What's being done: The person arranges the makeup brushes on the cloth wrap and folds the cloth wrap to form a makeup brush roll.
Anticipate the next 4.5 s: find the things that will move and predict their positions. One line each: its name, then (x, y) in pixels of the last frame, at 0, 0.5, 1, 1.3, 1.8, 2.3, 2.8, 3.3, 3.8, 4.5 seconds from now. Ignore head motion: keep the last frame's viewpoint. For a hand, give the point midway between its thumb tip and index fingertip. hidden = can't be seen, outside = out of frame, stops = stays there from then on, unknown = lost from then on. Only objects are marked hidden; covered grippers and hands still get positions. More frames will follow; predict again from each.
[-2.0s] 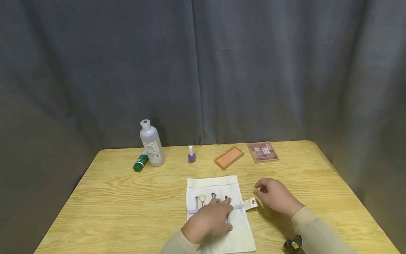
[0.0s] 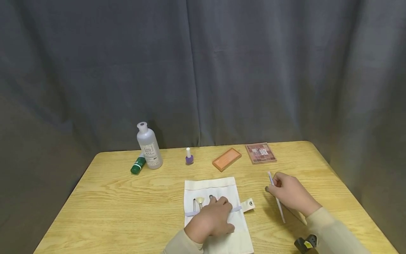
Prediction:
lavender makeup brush: (277, 198) (244, 180) (229, 185) (228, 185) (227, 187) (229, 196) (230, 208) (230, 214) (231, 219) (231, 220)
right hand: (268, 184) (244, 170) (227, 174) (225, 171) (224, 170) (224, 177) (224, 189) (225, 194) (227, 196) (258, 194)

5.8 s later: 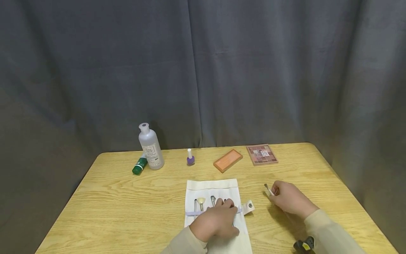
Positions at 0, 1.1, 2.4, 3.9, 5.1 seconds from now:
white cloth brush wrap: (216, 217) (216, 217) (216, 217) (216, 216) (226, 228)
white makeup brush with brown bristles: (284, 206) (239, 182) (233, 201) (229, 204) (229, 204)
left hand: (237, 215) (236, 216) (235, 215) (231, 216) (219, 241)
right hand: (268, 192) (238, 160) (232, 181) (238, 211) (229, 184)

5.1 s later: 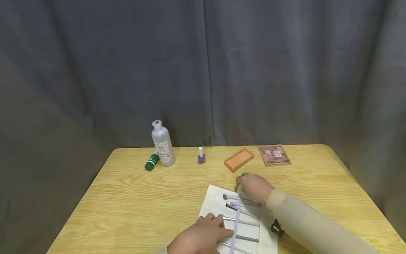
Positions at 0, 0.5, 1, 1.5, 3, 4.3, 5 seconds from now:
white cloth brush wrap: (236, 228) (237, 227) (234, 228) (234, 214) (235, 206) (234, 202) (233, 202)
left hand: (229, 240) (230, 240) (224, 242) (214, 219) (206, 212) (233, 203) (231, 202)
right hand: (240, 183) (251, 219) (255, 243) (262, 223) (257, 207) (246, 185) (230, 183)

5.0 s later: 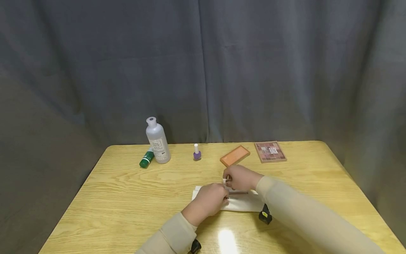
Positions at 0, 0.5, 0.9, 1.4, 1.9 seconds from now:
right hand: (226, 181) (227, 192) (227, 195) stops

